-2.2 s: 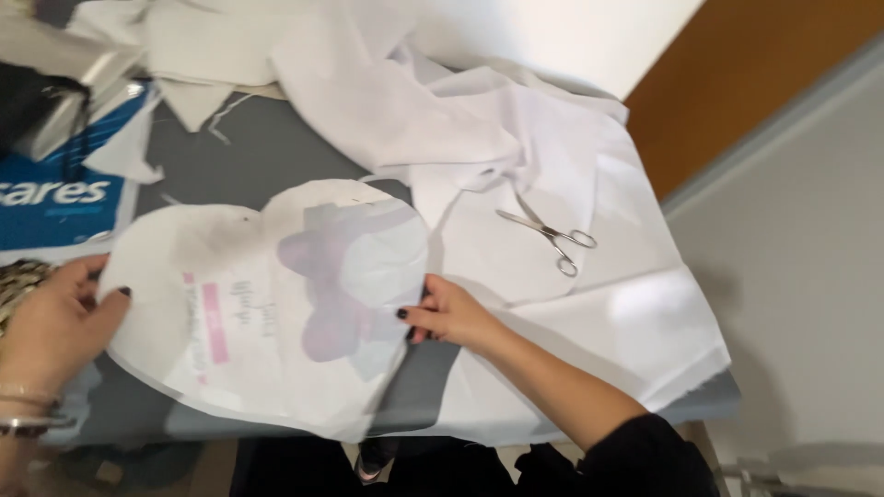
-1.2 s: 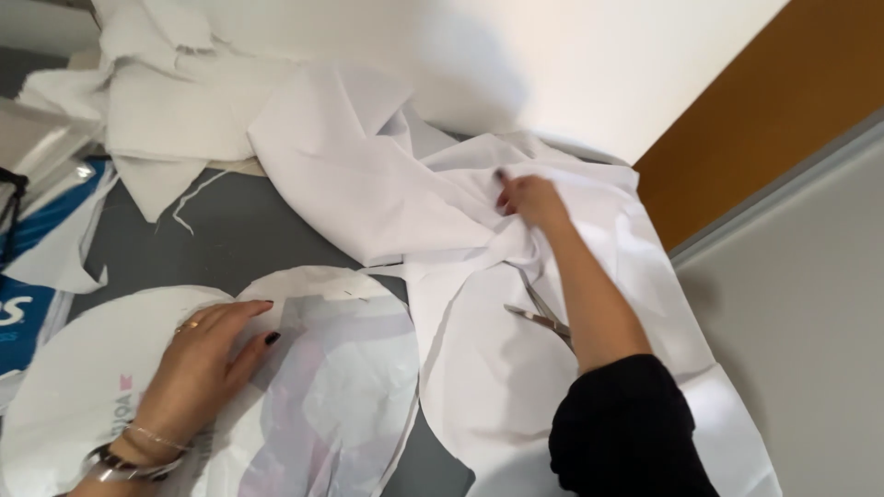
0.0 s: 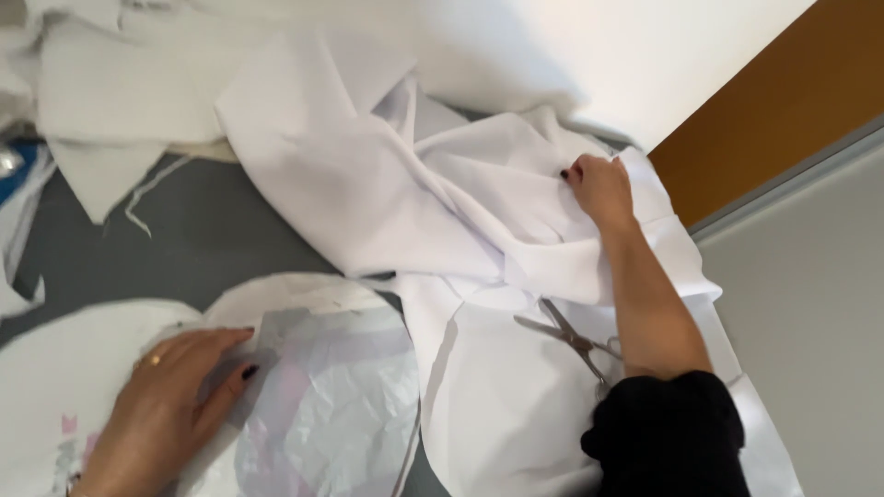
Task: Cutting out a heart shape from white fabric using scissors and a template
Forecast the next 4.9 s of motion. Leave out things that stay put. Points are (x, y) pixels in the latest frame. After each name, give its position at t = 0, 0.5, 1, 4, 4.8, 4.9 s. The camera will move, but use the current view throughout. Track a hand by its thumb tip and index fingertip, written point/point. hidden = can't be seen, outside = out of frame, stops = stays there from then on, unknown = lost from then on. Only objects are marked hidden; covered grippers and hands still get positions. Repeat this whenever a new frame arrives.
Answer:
white quilted fabric heart: hidden hidden (537, 117) hidden outside outside
large white fabric sheet: (497, 255) (519, 272) outside stops
right hand: (575, 170)/(578, 179) (538, 234)/(530, 231) (603, 92)/(598, 95) (516, 221)/(513, 260) (417, 429)/(399, 442) (409, 424)/(386, 433)

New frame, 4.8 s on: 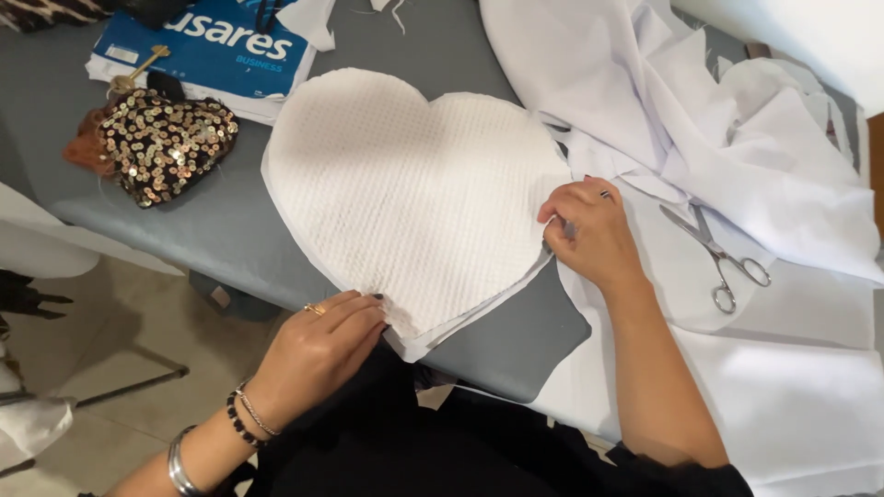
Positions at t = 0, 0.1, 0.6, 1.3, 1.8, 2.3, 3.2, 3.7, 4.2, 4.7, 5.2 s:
printed heart-shaped template: (404, 201) (404, 201) (404, 201) (404, 201) (404, 201) (404, 201) (404, 201) (440, 219) (443, 210) (443, 211) (425, 218)
white quilted fabric heart: (414, 204) (412, 200) (411, 201) (414, 202) (417, 173) (413, 166) (594, 199) (681, 214) stops
left hand: (382, 325)/(383, 315) (378, 325)/(378, 315) (384, 330)/(385, 323) (376, 324)/(383, 316) (358, 314)/(362, 299) (350, 300)/(355, 288) (394, 337)/(392, 299) (392, 79)/(401, 75) (395, 90)/(400, 86) stops
right hand: (562, 221)/(545, 224) (553, 219)/(535, 216) (558, 215)/(543, 215) (511, 268)/(479, 239) (481, 257)/(457, 240) (484, 237)/(465, 224) unknown

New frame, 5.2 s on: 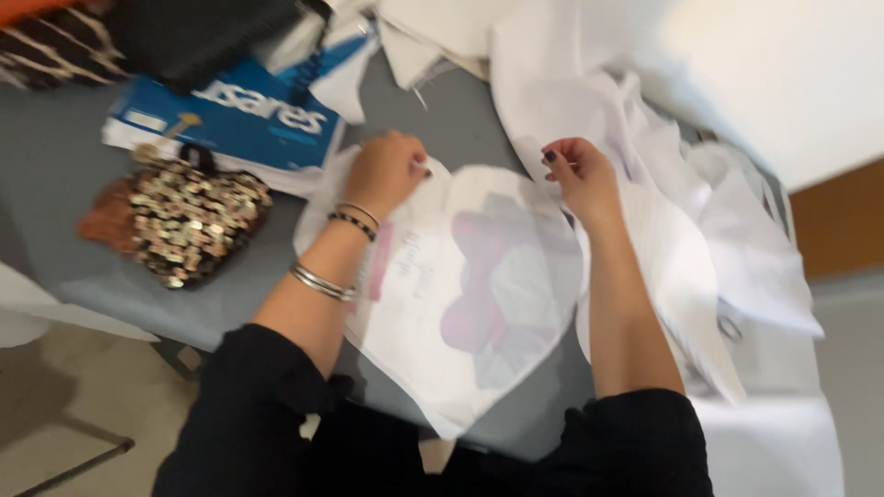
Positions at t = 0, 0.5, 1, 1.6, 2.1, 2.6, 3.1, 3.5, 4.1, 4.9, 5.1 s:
left hand: (420, 172)/(421, 162) (494, 233)/(498, 197) (492, 228)/(488, 188) (455, 209)/(444, 166) (453, 203)/(438, 175) (449, 196)/(437, 174) (449, 196)/(439, 174) (437, 180)/(433, 174) (434, 176)/(431, 175) stops
right hand: (546, 157)/(545, 158) (550, 226)/(554, 222) (604, 211)/(605, 207) (461, 114)/(467, 106) (468, 122)/(471, 107) (484, 156)/(489, 147) stops

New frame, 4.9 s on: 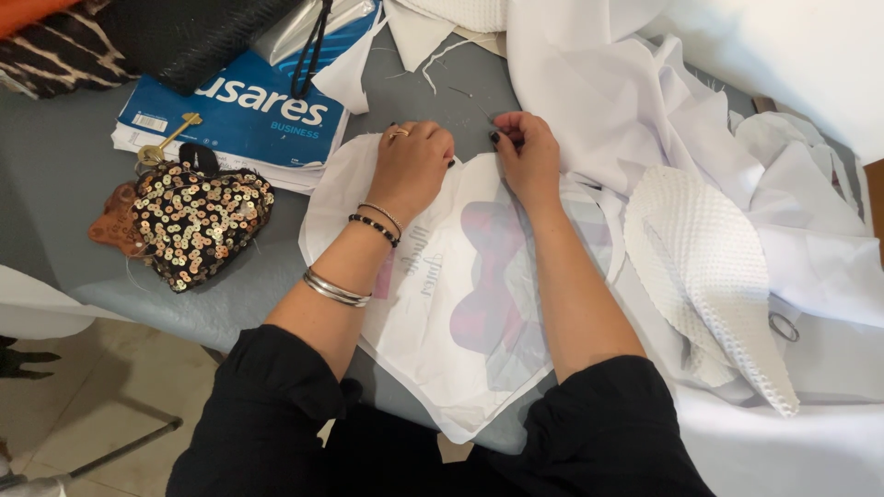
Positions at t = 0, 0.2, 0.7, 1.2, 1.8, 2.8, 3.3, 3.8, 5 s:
left hand: (444, 158)/(442, 161) (444, 158)/(442, 161) (444, 158)/(441, 161) (444, 159)/(441, 160) (444, 159)/(442, 159) (443, 158)/(441, 159) (437, 165)/(442, 159) (434, 160)/(450, 161) (463, 187)/(457, 181)
right hand: (498, 135)/(501, 125) (498, 135)/(501, 125) (497, 136)/(500, 126) (498, 136)/(500, 125) (498, 135)/(500, 124) (560, 234)/(551, 216) (527, 312)/(527, 296) (525, 313)/(525, 299) (630, 263)/(639, 250)

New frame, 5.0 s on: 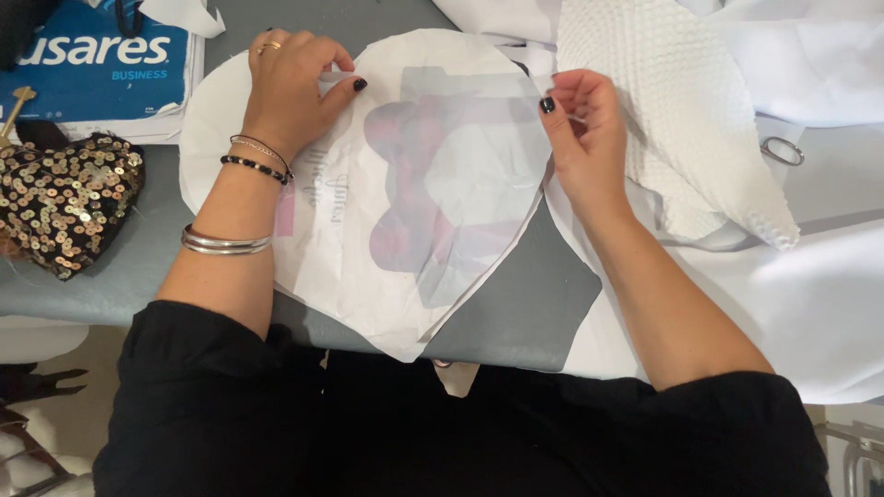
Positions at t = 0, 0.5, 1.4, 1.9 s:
printed heart-shaped template: (366, 186) (369, 188) (397, 169) (59, 68)
left hand: (356, 80)/(345, 75) (358, 80)/(353, 71) (318, 49)/(321, 56) (146, 46)/outside
right hand: (546, 103)/(556, 86) (532, 127)/(563, 88) (580, 105)/(586, 84) (550, 101)/(549, 96)

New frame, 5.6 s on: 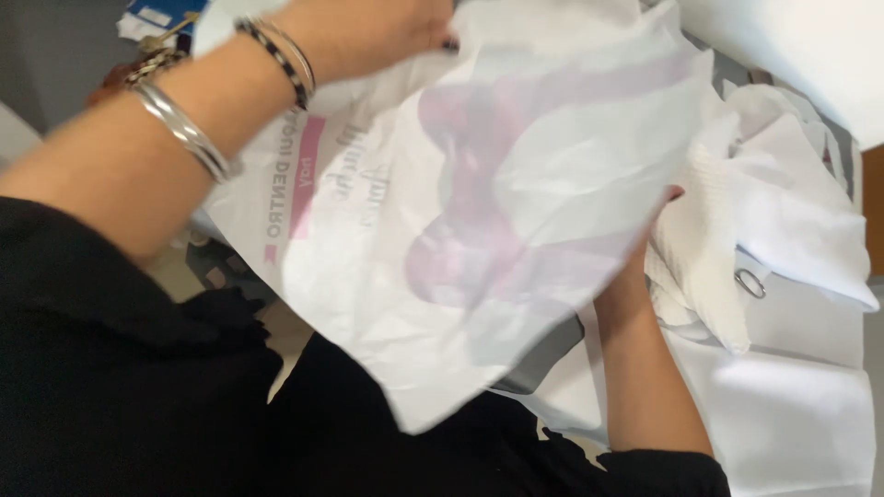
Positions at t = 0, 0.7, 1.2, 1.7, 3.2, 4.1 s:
printed heart-shaped template: (442, 207) (421, 226) (418, 217) (423, 201) outside outside
left hand: (449, 47)/(414, 33) (442, 133)/(426, 96) (382, 121)/(367, 104) (355, 98)/(334, 61) outside (241, 93)/(240, 52)
right hand: (642, 192)/(608, 155) (550, 220)/(570, 181) (555, 223)/(571, 184) (559, 221)/(570, 186) (542, 198)/(575, 171) (542, 213)/(565, 183)

